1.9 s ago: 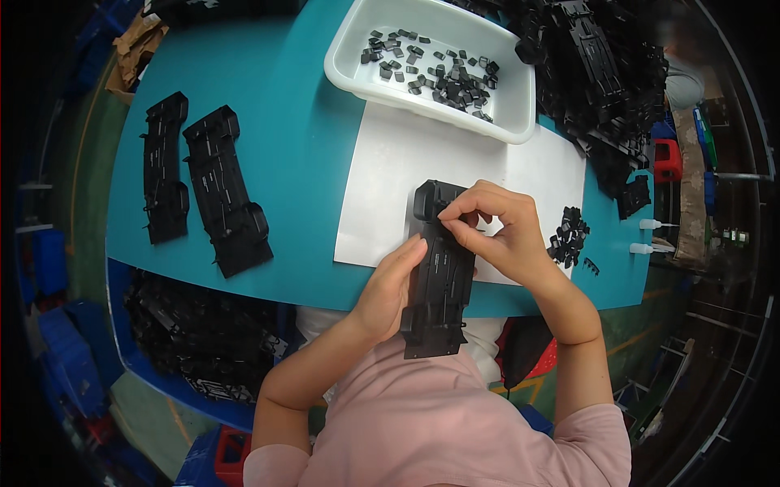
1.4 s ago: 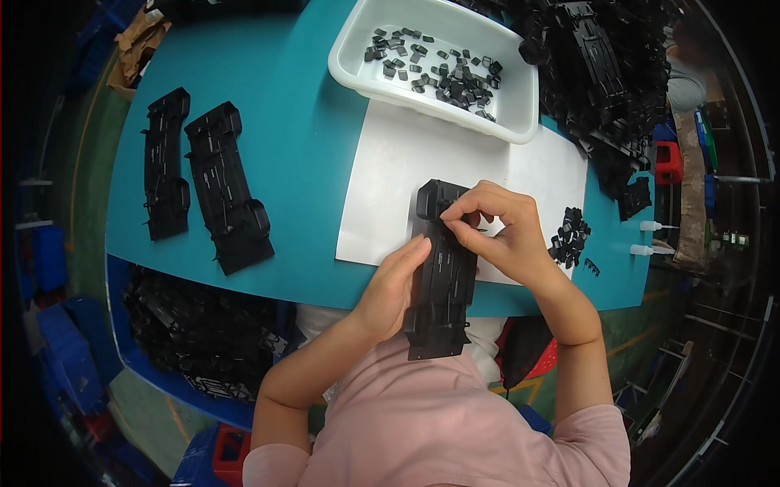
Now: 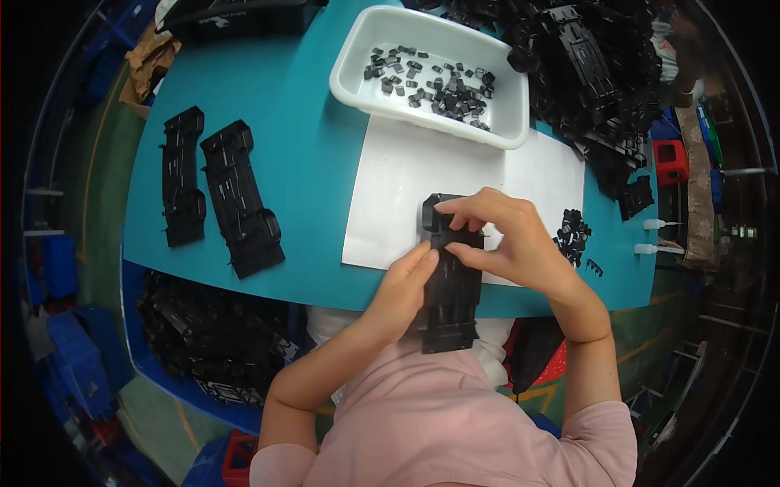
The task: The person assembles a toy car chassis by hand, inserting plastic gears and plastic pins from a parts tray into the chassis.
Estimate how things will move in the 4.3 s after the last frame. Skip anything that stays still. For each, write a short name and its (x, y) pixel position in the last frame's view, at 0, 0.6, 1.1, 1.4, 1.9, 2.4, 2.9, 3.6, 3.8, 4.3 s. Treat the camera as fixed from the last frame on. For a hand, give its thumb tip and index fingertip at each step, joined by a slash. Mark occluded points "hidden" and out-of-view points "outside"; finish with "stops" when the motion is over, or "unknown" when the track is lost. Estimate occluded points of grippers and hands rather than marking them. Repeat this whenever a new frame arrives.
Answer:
black toy car chassis: (452, 274) (287, 191) (286, 198) stops
black toy car chassis: (635, 196) (635, 196) (633, 210) (625, 227) (502, 242) (449, 263) (445, 264) (488, 323) (460, 328) (444, 271)
black toy car chassis: (241, 198) (208, 170) (223, 167) stops
small black plastic part: hidden hidden hidden hidden hidden hidden (552, 244) (540, 229) (536, 224) (524, 209)
left hand: (433, 248)/(451, 249) (239, 175)/(241, 161) (229, 193)/(222, 174) (225, 205)/(215, 181) (462, 250)/(461, 217) (422, 237)/(463, 241) (422, 236)/(469, 244) (418, 326)/(442, 290) (457, 321)/(478, 291) (434, 288)/(460, 238)
right hand: (462, 244)/(449, 213) (619, 218)/(622, 212) (613, 229)/(624, 215) (610, 255)/(623, 238) (507, 327)/(512, 313) (555, 251)/(559, 239) (556, 249)/(558, 242) (536, 307)/(535, 303) (519, 303)/(519, 299) (525, 218)/(522, 204)

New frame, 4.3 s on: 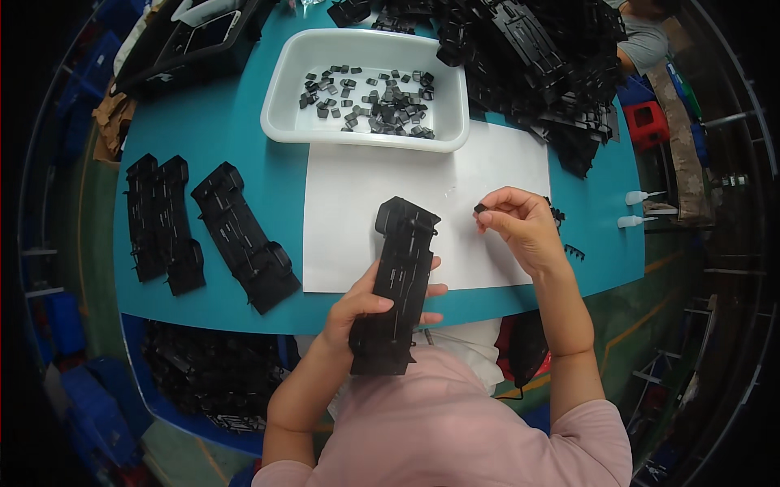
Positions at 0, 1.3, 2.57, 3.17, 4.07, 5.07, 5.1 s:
small black plastic part: (479, 208) (457, 195) (460, 191) (454, 195) (435, 241) stops
left hand: (388, 305)/(417, 249) (387, 304)/(418, 246) (371, 263)/(416, 242) unknown
right hand: (481, 217)/(476, 203) (468, 200)/(465, 192) (472, 196)/(468, 187) (465, 197)/(460, 189) (445, 243)/(438, 235) (448, 248)/(437, 241) (448, 249)/(438, 241)

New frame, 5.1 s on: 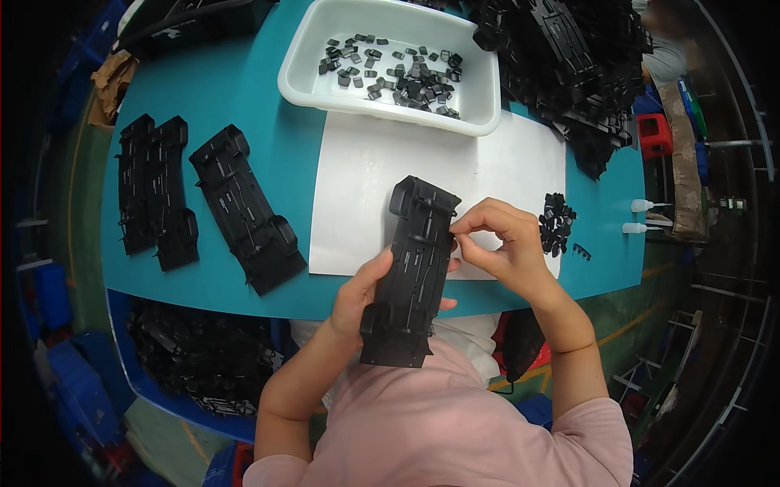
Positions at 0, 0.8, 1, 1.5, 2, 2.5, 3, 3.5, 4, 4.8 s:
small black plastic part: hidden (548, 213) (546, 209) (523, 179) (481, 182) (475, 184) (473, 183) (475, 186) (438, 212) (423, 218)
right hand: (467, 237)/(458, 228) (551, 219)/(555, 212) (549, 216)/(553, 211) (530, 182)/(533, 182) (492, 189)/(493, 187) (483, 189)/(486, 186) (483, 186)/(483, 180) (485, 191)/(486, 188) (452, 221)/(450, 211) (436, 223)/(432, 216)

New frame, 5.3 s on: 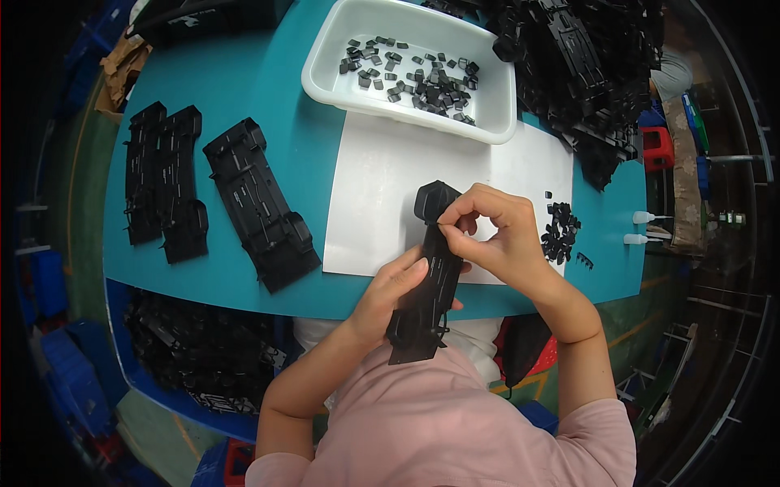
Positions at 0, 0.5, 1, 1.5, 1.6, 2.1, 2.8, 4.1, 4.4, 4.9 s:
black toy car chassis: (429, 273) (426, 276) (223, 198) (242, 191) stops
black toy car chassis: (511, 41) (511, 41) (511, 41) (511, 41) (511, 41) (511, 38) (639, 184) (414, 263) stops
small black plastic part: hidden hidden hidden hidden hidden hidden hidden (487, 188) (484, 190) (481, 204)
left hand: (422, 256)/(453, 250) (403, 256)/(438, 252) (167, 181)/(197, 163) (204, 181)/(198, 171) (204, 183)/(192, 172) (213, 226)/(194, 191) (523, 223)/(555, 151) (421, 275)/(423, 260) stops
right hand: (451, 230)/(449, 222) (453, 243)/(460, 216) (547, 199)/(549, 188) (545, 192)/(548, 185) (547, 176)/(551, 159) (516, 56)/(505, 13) (641, 199)/(644, 145) (495, 195)/(494, 187) (493, 193)/(491, 186) (489, 205)/(488, 199)

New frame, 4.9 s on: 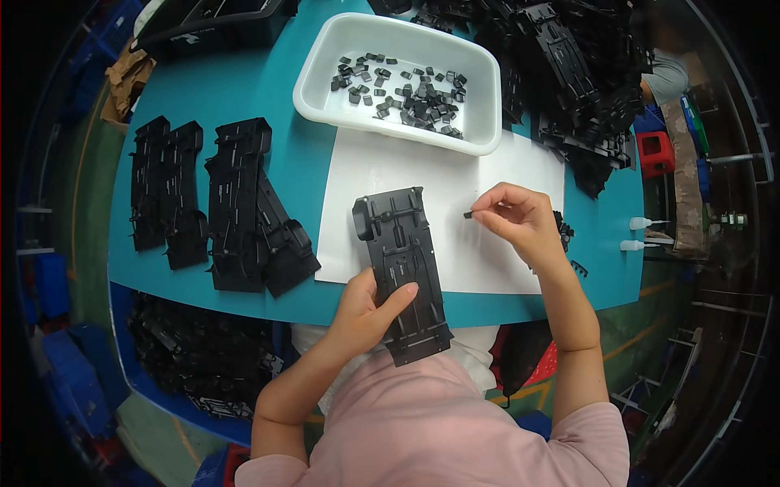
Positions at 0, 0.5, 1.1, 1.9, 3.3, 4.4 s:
small black plastic part: (468, 214) (438, 238) (469, 206) (452, 239) (440, 245) hidden
left hand: (413, 285)/(415, 273) (410, 293)/(414, 284) (408, 292)/(414, 283) (410, 292)/(414, 283) (413, 297)/(416, 288) (403, 297)/(410, 285)
right hand: (476, 215)/(475, 209) (452, 240)/(447, 232) (484, 209)/(482, 204) (466, 240)/(460, 233) (451, 251)/(448, 244) (540, 219)/(545, 212)

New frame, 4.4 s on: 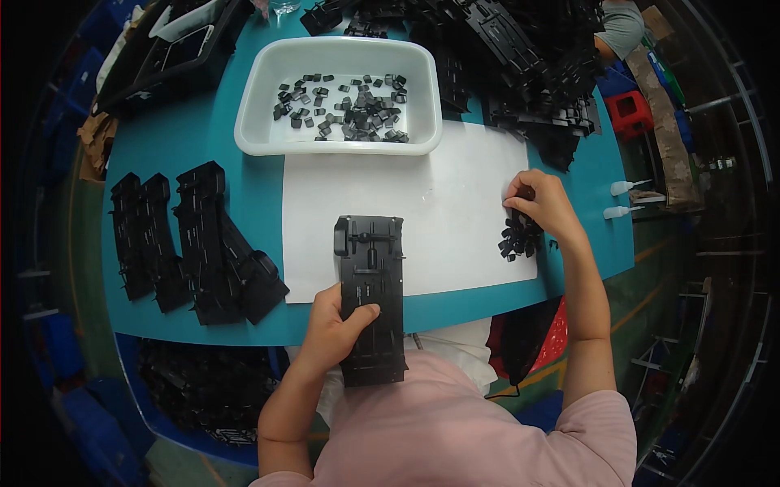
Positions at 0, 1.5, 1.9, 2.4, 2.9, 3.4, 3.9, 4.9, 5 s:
black toy car chassis: (372, 300) (375, 298) (376, 297) (386, 296) (385, 296) (387, 298) (389, 297) (136, 247) (133, 252)
small black plastic part: (506, 203) (437, 197) (432, 196) (367, 253) (369, 254) (367, 258) hidden hidden hidden
left hand: (374, 307)/(381, 294) (380, 306)/(385, 295) (382, 305)/(385, 294) (391, 305)/(389, 298) (393, 305)/(390, 297) (394, 305)/(386, 301) (399, 300)/(389, 296) (129, 234)/(129, 249) (119, 249)/(114, 270)
right hand: (510, 204)/(513, 195) (449, 201)/(446, 197) (444, 200)/(438, 195) (380, 257)/(374, 250) (383, 256)/(376, 250) (383, 259)/(377, 253) (386, 256)/(377, 250) (482, 235)/(475, 221) (484, 216)/(479, 204)

